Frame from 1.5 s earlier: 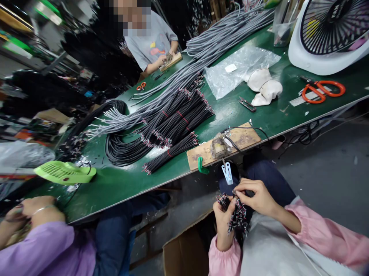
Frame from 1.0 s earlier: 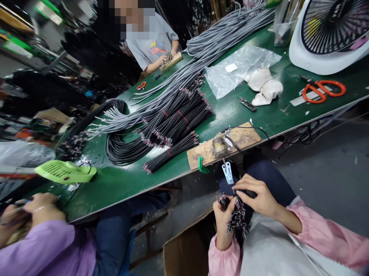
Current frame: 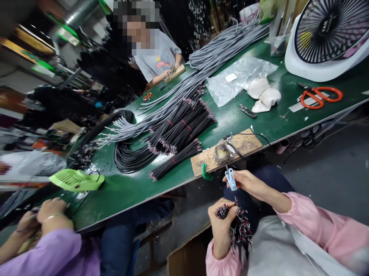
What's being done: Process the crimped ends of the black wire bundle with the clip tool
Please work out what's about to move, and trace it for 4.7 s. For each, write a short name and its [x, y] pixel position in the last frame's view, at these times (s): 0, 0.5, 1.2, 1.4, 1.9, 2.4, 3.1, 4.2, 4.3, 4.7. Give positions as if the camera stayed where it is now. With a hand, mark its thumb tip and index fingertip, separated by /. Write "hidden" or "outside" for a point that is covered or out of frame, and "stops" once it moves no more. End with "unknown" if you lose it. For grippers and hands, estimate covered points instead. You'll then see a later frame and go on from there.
black wire bundle with red and white ends: [237, 225] [235, 213] [241, 226] stops
left hand: [238, 205]/[238, 210] [236, 195]/[237, 198] [246, 205]/[244, 211] [243, 205]/[241, 208] [239, 206]/[241, 212] stops
right hand: [233, 174]/[230, 185] [230, 172]/[228, 184] [239, 203]/[239, 204] [240, 197]/[243, 201] [243, 201]/[241, 203] [242, 200]/[240, 204] [247, 206]/[245, 208] [245, 202]/[246, 207] [245, 199]/[244, 204] [242, 200]/[239, 203]

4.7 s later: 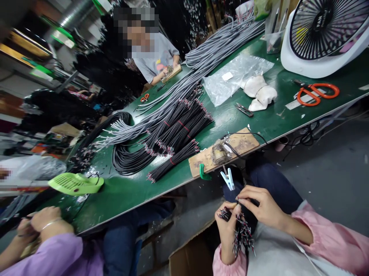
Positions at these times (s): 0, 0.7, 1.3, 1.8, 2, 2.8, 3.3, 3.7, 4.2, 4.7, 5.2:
left hand: [239, 206]/[239, 210] [234, 204]/[235, 208] [234, 204]/[235, 208] [234, 204]/[235, 209] [234, 204]/[235, 209] [236, 207]/[239, 210] [238, 205]/[239, 209] [238, 203]/[237, 207] [239, 205]/[241, 209] [236, 204]/[236, 205] [232, 203]/[231, 205]
right hand: [240, 200]/[237, 202] [240, 205]/[232, 195] [242, 202]/[234, 198] [242, 200]/[235, 197] [242, 201]/[234, 198] [239, 202]/[236, 200] [236, 201]/[235, 202] [236, 195]/[238, 199] [238, 199]/[241, 202] [234, 178]/[237, 186] [235, 182]/[237, 190]

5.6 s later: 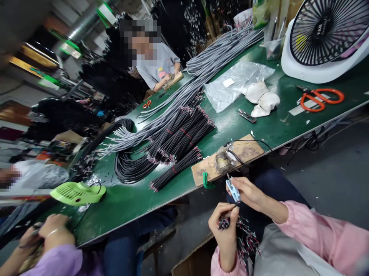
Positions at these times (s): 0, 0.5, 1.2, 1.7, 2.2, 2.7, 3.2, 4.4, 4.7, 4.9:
black wire bundle with red and white ends: [241, 235] [242, 234] [251, 240] [250, 238] [249, 240] [249, 241] [249, 245] [256, 253] [254, 255] [253, 254]
left hand: [237, 209]/[237, 211] [239, 207]/[240, 211] [251, 214]/[252, 215] [244, 212]/[248, 219] [245, 214]/[247, 221] [246, 215]/[250, 228] [249, 218]/[252, 225] [258, 226]/[257, 232] [256, 227]/[257, 232] [251, 224]/[254, 230]
right hand: [231, 179]/[228, 191] [239, 177]/[234, 191] [244, 203]/[244, 209] [244, 204]/[249, 212] [242, 207]/[244, 214] [244, 210]/[247, 216] [244, 202]/[250, 209] [249, 214]/[261, 221] [247, 216]/[258, 222] [246, 208]/[253, 215]

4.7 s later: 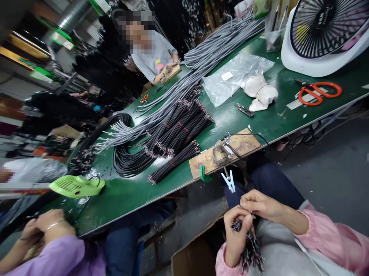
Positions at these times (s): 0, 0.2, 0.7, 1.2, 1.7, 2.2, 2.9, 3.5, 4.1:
black wire bundle with red and white ends: [248, 241] [247, 240] [248, 242] [246, 234] [241, 236] [234, 228] [234, 228] [235, 229] [241, 231]
left hand: [250, 216]/[251, 221] [245, 214]/[248, 219] [246, 214]/[249, 219] [246, 208]/[246, 212] [243, 209]/[248, 218] [235, 200]/[237, 201] [238, 202]/[240, 208] [238, 208]/[236, 216] [239, 210]/[242, 215]
right hand: [242, 205]/[252, 212] [241, 199]/[248, 206] [245, 200]/[244, 207] [245, 200]/[246, 206] [242, 201]/[242, 206] [230, 171]/[222, 184] [241, 185]/[237, 192] [242, 206]/[245, 215] [241, 203]/[242, 208]

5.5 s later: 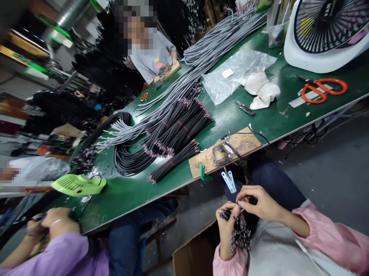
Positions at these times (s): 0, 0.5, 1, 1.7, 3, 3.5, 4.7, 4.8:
left hand: [239, 206]/[242, 214] [239, 204]/[240, 211] [238, 206]/[240, 214] [235, 207]/[238, 212] [236, 207]/[238, 220] [241, 208]/[243, 220] [237, 202]/[239, 211] [237, 202]/[239, 209]
right hand: [239, 201]/[238, 204] [239, 199]/[241, 205] [238, 199]/[237, 202] [242, 201]/[239, 204] [238, 209]/[236, 209] [241, 208]/[241, 209] [243, 204]/[244, 206] [242, 203]/[241, 200]

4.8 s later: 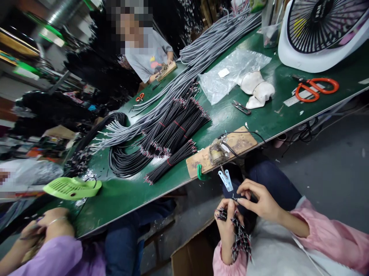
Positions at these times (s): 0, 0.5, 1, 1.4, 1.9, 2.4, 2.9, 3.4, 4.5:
black wire bundle with red and white ends: [236, 230] [234, 230] [234, 230] [235, 231] [227, 224] [231, 218] [231, 219] [230, 228] [240, 230]
left hand: [234, 200]/[236, 208] [232, 201]/[235, 211] [233, 201]/[237, 208] [237, 208]/[238, 210] [229, 200]/[230, 201] [233, 195]/[233, 198] [232, 197]/[233, 201] [239, 206]/[237, 212] [238, 207]/[240, 212]
right hand: [239, 201]/[239, 198] [238, 198]/[234, 199] [236, 199]/[235, 200] [237, 202]/[238, 204] [225, 169]/[228, 183] [223, 172]/[223, 187] [235, 169]/[229, 187] [241, 205]/[236, 200] [236, 201]/[238, 206]

